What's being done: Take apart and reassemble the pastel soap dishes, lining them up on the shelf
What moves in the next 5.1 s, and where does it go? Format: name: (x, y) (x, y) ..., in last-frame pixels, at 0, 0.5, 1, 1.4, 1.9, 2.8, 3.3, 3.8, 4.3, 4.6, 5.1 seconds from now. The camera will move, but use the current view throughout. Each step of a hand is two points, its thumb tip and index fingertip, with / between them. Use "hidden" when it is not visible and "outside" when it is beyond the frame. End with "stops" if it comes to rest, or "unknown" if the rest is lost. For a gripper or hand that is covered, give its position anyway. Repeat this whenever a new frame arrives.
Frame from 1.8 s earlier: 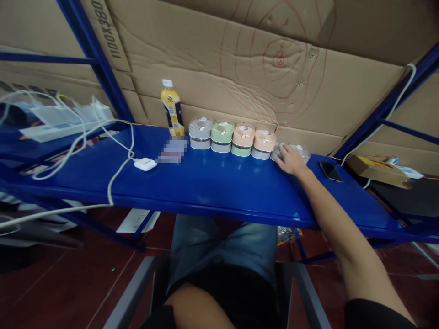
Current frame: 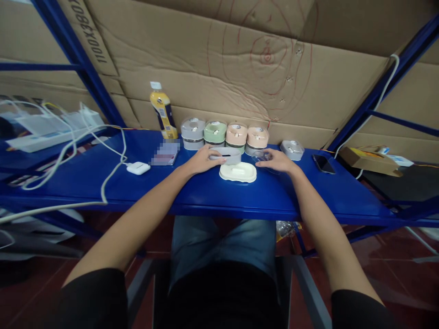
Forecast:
gray soap dish body: (227, 156) (238, 166) (243, 169) (243, 170) (248, 171) (269, 150) (275, 148) stops
clear soap dish lid: (262, 155) (259, 153) (245, 162) (245, 164) (250, 166) (272, 144) stops
white soap dish base: (238, 172) (238, 172) (238, 172) (238, 172) (258, 184) hidden hidden hidden hidden hidden hidden
pink soap dish body: (258, 140) (258, 140) (258, 140) (258, 140) (258, 140) (258, 140) (256, 136) (242, 167) (240, 170) (244, 170) (232, 157)
clear soap dish lid: (259, 133) (259, 133) (259, 133) (259, 133) (259, 133) (259, 133) (257, 130) (242, 161) (240, 163) (269, 152) (268, 157)
left hand: (226, 161)/(223, 159) (236, 172)/(234, 155) (245, 183)/(240, 145) (245, 184)/(241, 145) (240, 179)/(239, 152) (238, 174)/(239, 160) (239, 174)/(240, 160) (236, 172)/(235, 148) (238, 181)/(239, 153) (240, 178)/(246, 171) (227, 161)/(227, 162)
right hand: (255, 165)/(258, 154) (254, 163)/(254, 148) (239, 177)/(232, 157) (240, 179)/(232, 159) (248, 182)/(247, 159) (272, 141)/(276, 142) (253, 136)/(267, 131) (252, 173)/(244, 153) (238, 176)/(236, 153) (257, 156)/(260, 146) (260, 167)/(261, 153)

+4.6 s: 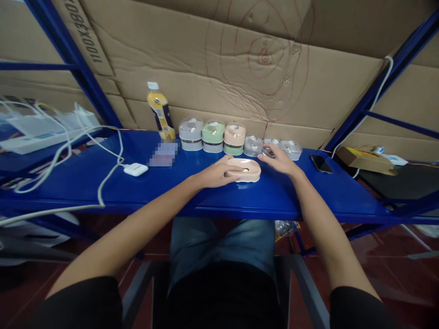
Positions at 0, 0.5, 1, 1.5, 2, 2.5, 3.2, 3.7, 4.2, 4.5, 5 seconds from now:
pink soap dish body: (244, 170) (231, 158) (222, 159) (246, 170) (243, 170) (244, 170) (292, 141) (295, 144) stops
clear soap dish lid: (268, 153) (267, 157) (263, 163) (261, 152) (244, 163) (244, 165) (293, 137) stops
gray soap dish body: (253, 148) (253, 148) (253, 148) (253, 148) (253, 148) (253, 148) (253, 148) (253, 148) (258, 161) (253, 167) (244, 171)
clear soap dish lid: (253, 142) (253, 142) (253, 142) (253, 142) (253, 142) (253, 142) (253, 142) (253, 142) (255, 153) (248, 159) (253, 155)
white soap dish base: hidden hidden hidden hidden hidden hidden hidden hidden hidden (258, 179) (245, 176)
left hand: (240, 179)/(245, 171) (226, 162)/(226, 162) (221, 167)/(216, 163) (244, 179)/(242, 159) (244, 183)/(237, 151) (242, 183)/(236, 155) (238, 172)/(233, 154) (237, 173)/(234, 156) (237, 173)/(233, 155) (238, 179)/(232, 151) (238, 184)/(238, 157)
right hand: (256, 156)/(259, 146) (259, 167)/(260, 153) (260, 175)/(257, 158) (253, 164)/(250, 145) (239, 179)/(233, 157) (244, 184)/(236, 158) (286, 139)/(303, 138) (260, 145)/(265, 131) (245, 153)/(255, 145) (243, 171)/(246, 154) (245, 167)/(247, 149)

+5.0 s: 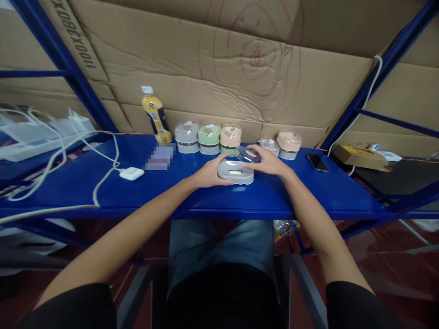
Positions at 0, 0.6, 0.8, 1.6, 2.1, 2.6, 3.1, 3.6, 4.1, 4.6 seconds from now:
gray soap dish body: (235, 172) (220, 158) (217, 159) (235, 170) (235, 172) (235, 173) (236, 173) (245, 172) (247, 150) (249, 148)
clear soap dish lid: (248, 155) (259, 161) (257, 163) (238, 163) (236, 167) (236, 167) (235, 167) (246, 167) (247, 143) (249, 142)
left hand: (234, 185)/(233, 158) (219, 165)/(215, 162) (217, 165)/(212, 162) (235, 183)/(231, 158) (236, 186)/(232, 152) (236, 185)/(233, 153) (235, 186)/(233, 154) (231, 173)/(229, 154) (229, 173)/(230, 159) (230, 173)/(230, 160)
right hand: (241, 167)/(243, 150) (254, 171)/(256, 155) (255, 175)/(255, 156) (237, 178)/(231, 153) (233, 184)/(226, 160) (230, 182)/(232, 157) (230, 181)/(232, 157) (245, 183)/(244, 160) (254, 151)/(256, 145) (224, 137)/(238, 130)

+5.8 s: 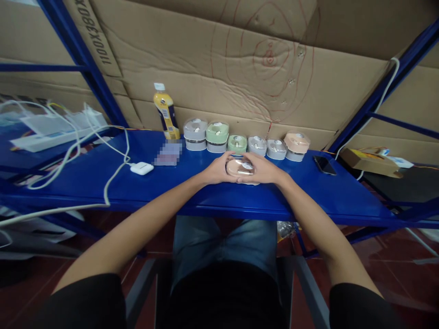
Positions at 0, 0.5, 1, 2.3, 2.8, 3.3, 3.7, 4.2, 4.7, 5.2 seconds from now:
pink soap dish body: (240, 171) (244, 167) (225, 157) (243, 170) (243, 171) (274, 139) (272, 140) (278, 142) stops
clear soap dish lid: (240, 164) (265, 147) (264, 162) (246, 164) (244, 165) (275, 134) (273, 134) (278, 135) stops
green soap dish body: (237, 146) (237, 146) (237, 146) (237, 146) (237, 146) (237, 146) (242, 147) (241, 161) (238, 170) (242, 169)
clear soap dish lid: (237, 141) (237, 141) (237, 141) (237, 141) (237, 141) (237, 141) (241, 139) (239, 156) (237, 165) (261, 149)
left hand: (240, 181)/(238, 154) (239, 174)/(242, 169) (222, 162)/(221, 160) (242, 182)/(240, 152) (239, 181)/(237, 152) (236, 168)/(234, 149) (241, 159)/(245, 142) (241, 171)/(239, 152) (236, 183)/(237, 152) (235, 177)/(239, 170)
right hand: (238, 182)/(235, 157) (260, 152)/(262, 144) (262, 175)/(258, 158) (239, 177)/(235, 157) (244, 182)/(238, 156) (270, 137)/(283, 133) (268, 137)/(281, 133) (245, 158)/(248, 143) (230, 181)/(233, 154) (253, 156)/(259, 150)

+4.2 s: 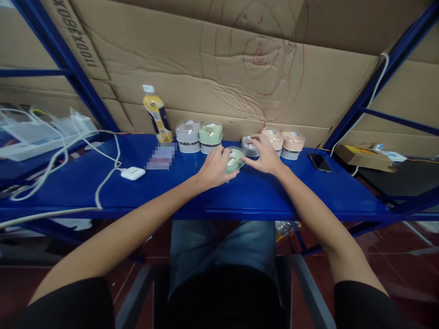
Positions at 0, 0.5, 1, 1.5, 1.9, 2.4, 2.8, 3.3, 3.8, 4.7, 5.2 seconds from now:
green soap dish body: (234, 162) (231, 171) (236, 170) (219, 158) (229, 164) (233, 172) (232, 172) (231, 162) (235, 148) stops
clear soap dish lid: (234, 156) (232, 166) (256, 149) (257, 161) (258, 153) (237, 165) (235, 166) (232, 155) (234, 141) stops
green soap dish body: (211, 135) (211, 135) (211, 135) (211, 135) (211, 135) (211, 135) (211, 135) (211, 135) (206, 133) (233, 142) (235, 173)
clear soap dish lid: (211, 128) (211, 128) (211, 128) (211, 128) (211, 128) (211, 128) (211, 128) (211, 128) (217, 130) (231, 134) (236, 167)
left hand: (237, 172)/(233, 153) (232, 184)/(232, 152) (231, 178)/(234, 171) (218, 165)/(216, 162) (224, 171)/(225, 158) (235, 183)/(232, 152) (235, 183)/(231, 152) (231, 169)/(225, 152) (227, 141)/(223, 129) (234, 153)/(232, 132) (234, 187)/(235, 155)
right hand: (240, 159)/(243, 144) (226, 183)/(228, 155) (248, 156)/(254, 150) (251, 171)/(255, 156) (250, 162)/(256, 149) (230, 180)/(230, 156) (229, 181)/(230, 158) (240, 162)/(245, 147) (246, 156)/(249, 151) (245, 155)/(252, 140) (232, 189)/(230, 160)

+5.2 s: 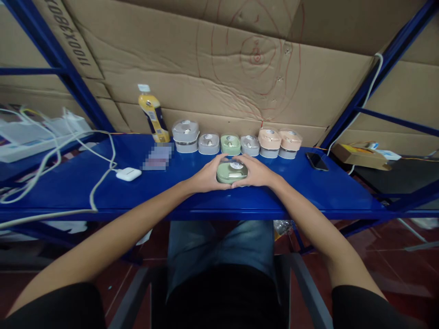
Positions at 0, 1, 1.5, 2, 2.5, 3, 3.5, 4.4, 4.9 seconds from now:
green soap dish body: (232, 173) (215, 159) (213, 162) (219, 160) (233, 173) stops
clear soap dish lid: (233, 167) (255, 161) (254, 162) (258, 157) (237, 163) (237, 165) stops
left hand: (232, 187)/(232, 155) (214, 167)/(215, 163) (215, 171)/(212, 156) (218, 171)/(213, 148) (232, 186)/(228, 152) (234, 187)/(229, 148) (233, 187)/(229, 146) (235, 188)/(230, 151) (235, 188)/(229, 152)
right hand: (229, 189)/(227, 160) (251, 170)/(253, 156) (251, 175)/(251, 155) (252, 168)/(256, 153) (237, 180)/(231, 156) (235, 182)/(226, 157) stops

